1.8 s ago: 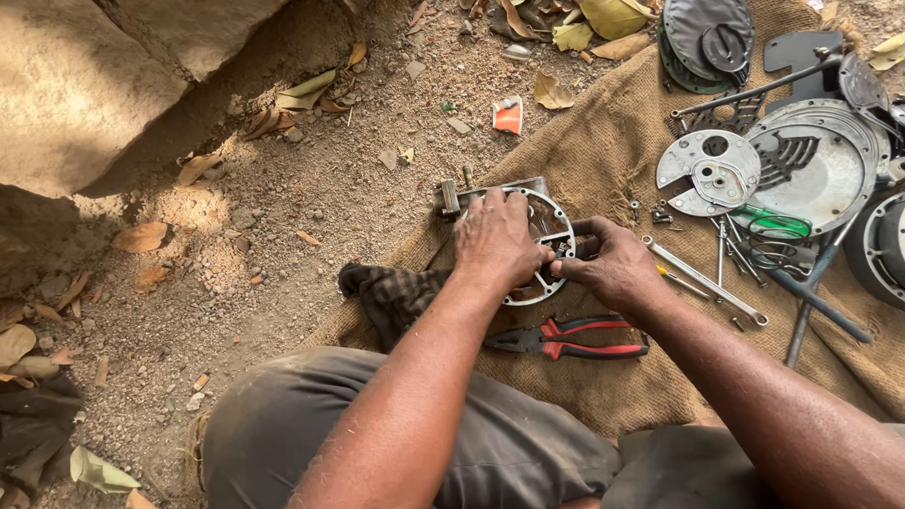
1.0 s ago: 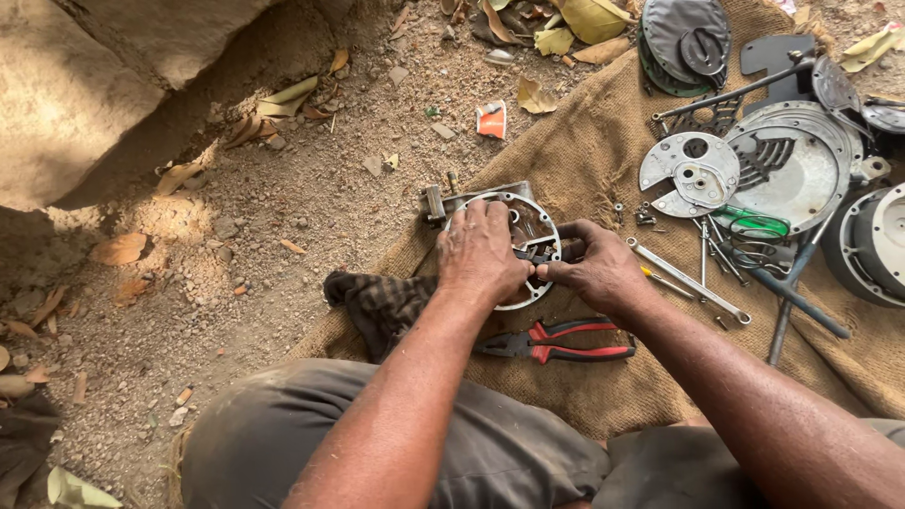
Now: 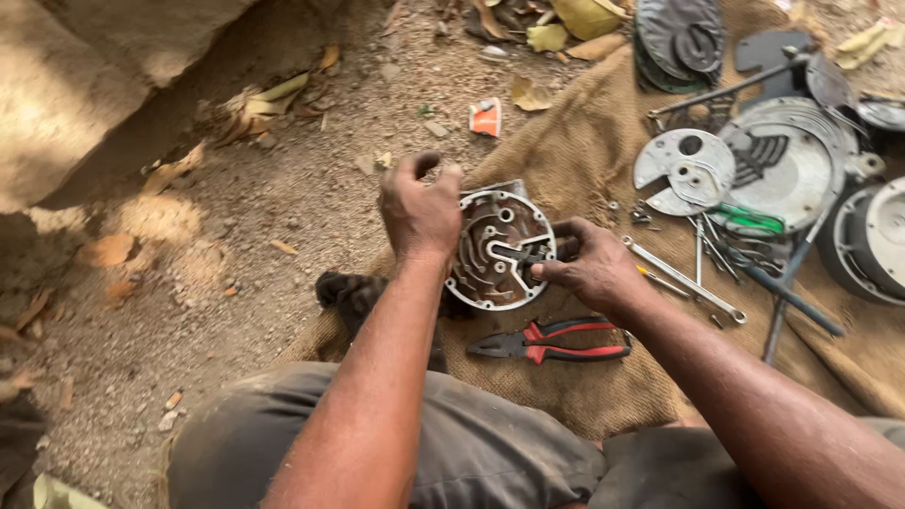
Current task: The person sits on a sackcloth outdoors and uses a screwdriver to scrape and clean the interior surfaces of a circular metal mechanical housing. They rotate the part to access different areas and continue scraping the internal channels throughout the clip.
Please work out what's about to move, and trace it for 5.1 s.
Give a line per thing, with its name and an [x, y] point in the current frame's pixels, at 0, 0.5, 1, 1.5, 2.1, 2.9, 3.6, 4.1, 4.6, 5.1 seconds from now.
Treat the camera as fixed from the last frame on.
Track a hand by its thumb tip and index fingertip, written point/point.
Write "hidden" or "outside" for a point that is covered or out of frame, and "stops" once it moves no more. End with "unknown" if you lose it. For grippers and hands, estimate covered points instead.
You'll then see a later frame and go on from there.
circular metal housing: [499, 249] [505, 249] [514, 247] [520, 253] [504, 258] [478, 259] [467, 252] [469, 252] [481, 253] [477, 254]
small black metal lever: [515, 254] [519, 255] [533, 259] [540, 266] [525, 271] [505, 273] [490, 258] [490, 257] [504, 258] [502, 259]
left hand: [448, 173]/[436, 164] [457, 195]/[417, 190] [452, 156]/[447, 167] [457, 154]/[454, 173] [448, 187]/[433, 178] [416, 182]/[404, 177] [400, 185]/[401, 192] [417, 179]/[413, 181] [426, 201]/[411, 184] [431, 193]/[411, 184]
right hand: [539, 272]/[548, 237] [539, 272]/[550, 238] [544, 272]/[551, 237] [549, 284]/[563, 242] [540, 288]/[557, 241] [522, 296]/[541, 243] [509, 281]/[530, 217] [508, 278]/[526, 225] [519, 277]/[533, 230] [515, 280]/[526, 260]

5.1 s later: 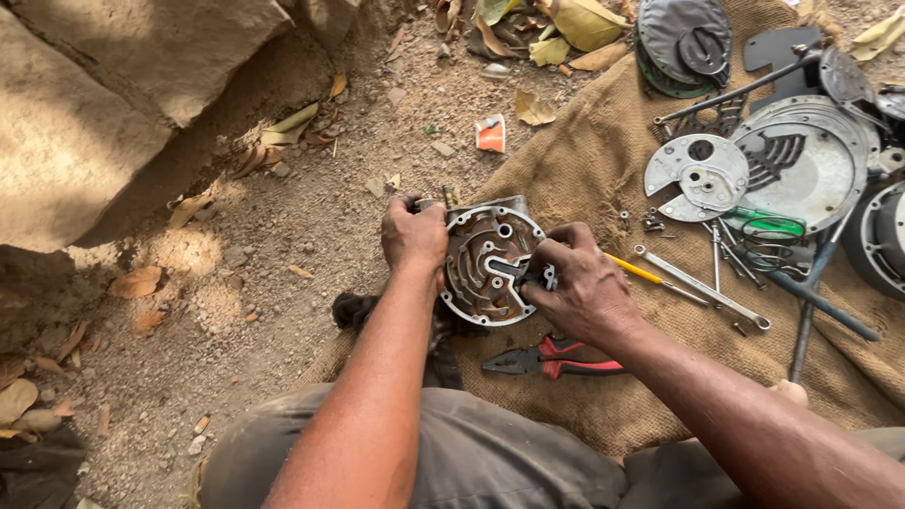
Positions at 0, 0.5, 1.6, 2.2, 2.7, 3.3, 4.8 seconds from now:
yellow-handled screwdriver: [651, 277] [651, 277] [651, 277] [651, 277] [651, 277] [651, 277] [554, 290]
small black metal lever: [512, 270] [567, 220] [579, 193] [586, 195] [558, 267] [537, 256] hidden
left hand: [440, 208]/[421, 200] [452, 198]/[427, 177] [520, 287]/[535, 273] [505, 279]/[507, 268] [539, 274]/[548, 259] [521, 269]/[518, 246] [495, 239]/[414, 201]
right hand: [526, 291]/[537, 270] [573, 231]/[570, 229] [592, 206]/[593, 202] [607, 201]/[604, 198] [570, 280]/[571, 262] [541, 272]/[541, 259] [588, 314]/[562, 282]

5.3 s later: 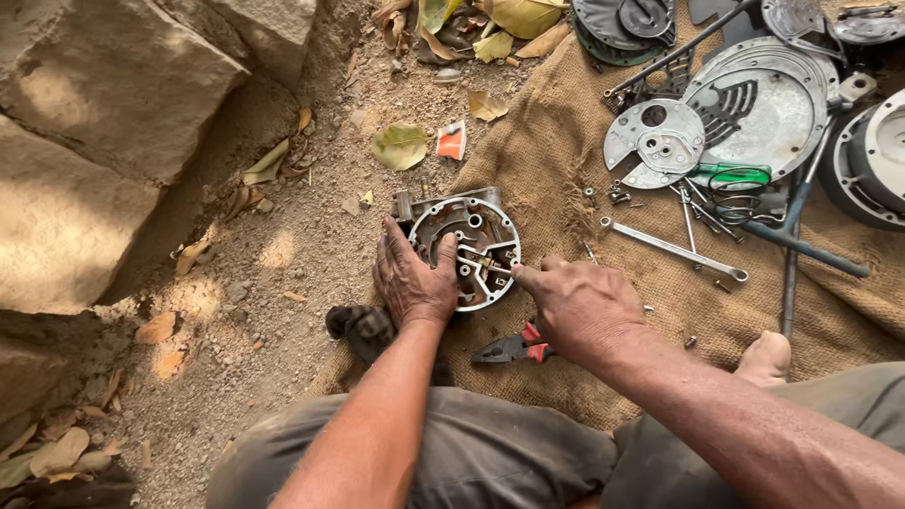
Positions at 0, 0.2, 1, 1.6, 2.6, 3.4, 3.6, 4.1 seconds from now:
yellow-handled screwdriver: [506, 271] [501, 268] [503, 264] [497, 263] [490, 266] [496, 269] [493, 253] [490, 262]
right hand: [544, 298]/[518, 271] [528, 318]/[515, 271] [539, 290]/[509, 267] [524, 316]/[501, 269] [539, 290]/[504, 272] [542, 298]/[511, 269] [544, 284]/[509, 251] [524, 295]/[505, 250]

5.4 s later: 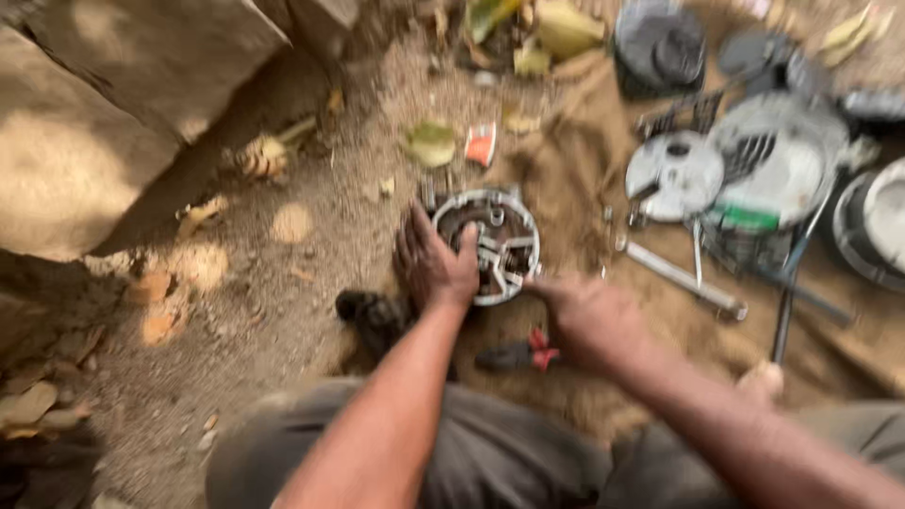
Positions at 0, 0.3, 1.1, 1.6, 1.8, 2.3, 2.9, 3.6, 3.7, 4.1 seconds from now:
yellow-handled screwdriver: [520, 280] [524, 271] [521, 266] [524, 270] [523, 295] [521, 271] [510, 267] [494, 256] [488, 259] [528, 264]
left hand: [471, 232]/[406, 207] [475, 233]/[407, 206] [478, 231]/[406, 206] [476, 232]/[406, 208] [475, 233]/[406, 208] [475, 234]/[405, 209] [451, 232]/[405, 208] stops
right hand: [530, 340]/[525, 282] [550, 281]/[532, 269] [554, 290]/[537, 279] [550, 287]/[534, 273] [544, 302]/[530, 295] [543, 284]/[529, 273] [549, 283]/[516, 278] [523, 266]/[503, 265] [516, 271]/[500, 267] [574, 281]/[543, 272]

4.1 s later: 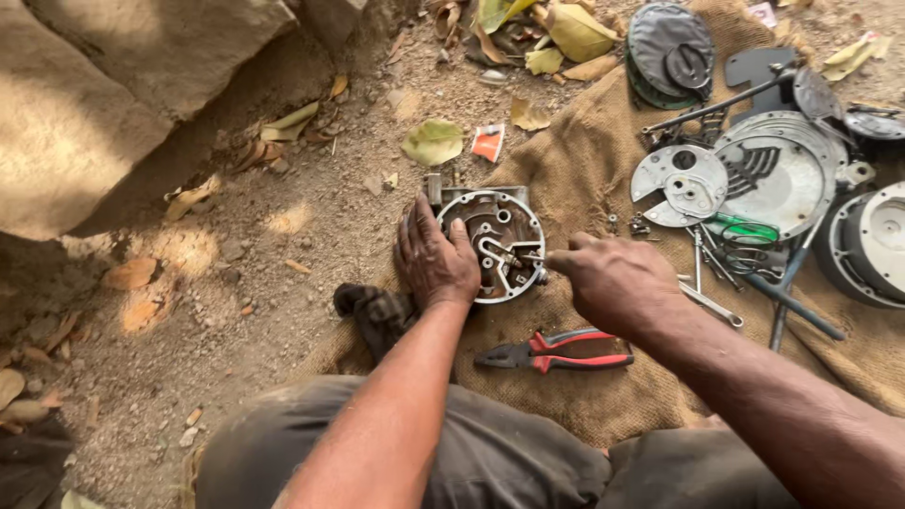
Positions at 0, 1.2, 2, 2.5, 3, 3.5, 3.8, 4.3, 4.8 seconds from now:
right hand: [583, 279]/[552, 268] [583, 278]/[547, 268] [555, 280]/[536, 265] [561, 287]/[541, 277] [571, 291]/[541, 279] [566, 281]/[543, 273] [566, 291]/[539, 272] [555, 274]/[538, 262] [574, 282]/[544, 268]

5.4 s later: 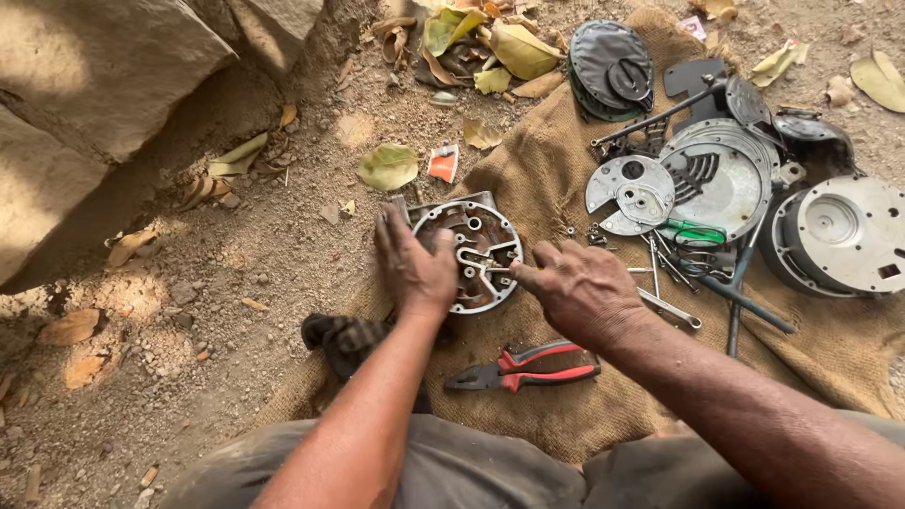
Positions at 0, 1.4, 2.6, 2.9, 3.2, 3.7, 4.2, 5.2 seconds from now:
circular metal housing: [465, 254] [491, 244] [481, 245] [476, 246] [483, 245] stops
yellow-handled screwdriver: [503, 270] [540, 232] [529, 232] [519, 253] [531, 246] [520, 248] [535, 255] [521, 235]
left hand: [443, 232]/[384, 206] [505, 310]/[445, 211] stops
right hand: [541, 278]/[513, 270] [560, 245]/[544, 238] [551, 247]/[533, 245] [548, 254]/[531, 254] [550, 252]/[530, 250] [550, 266]/[535, 261] [553, 258]/[533, 244] [535, 241]/[523, 240]

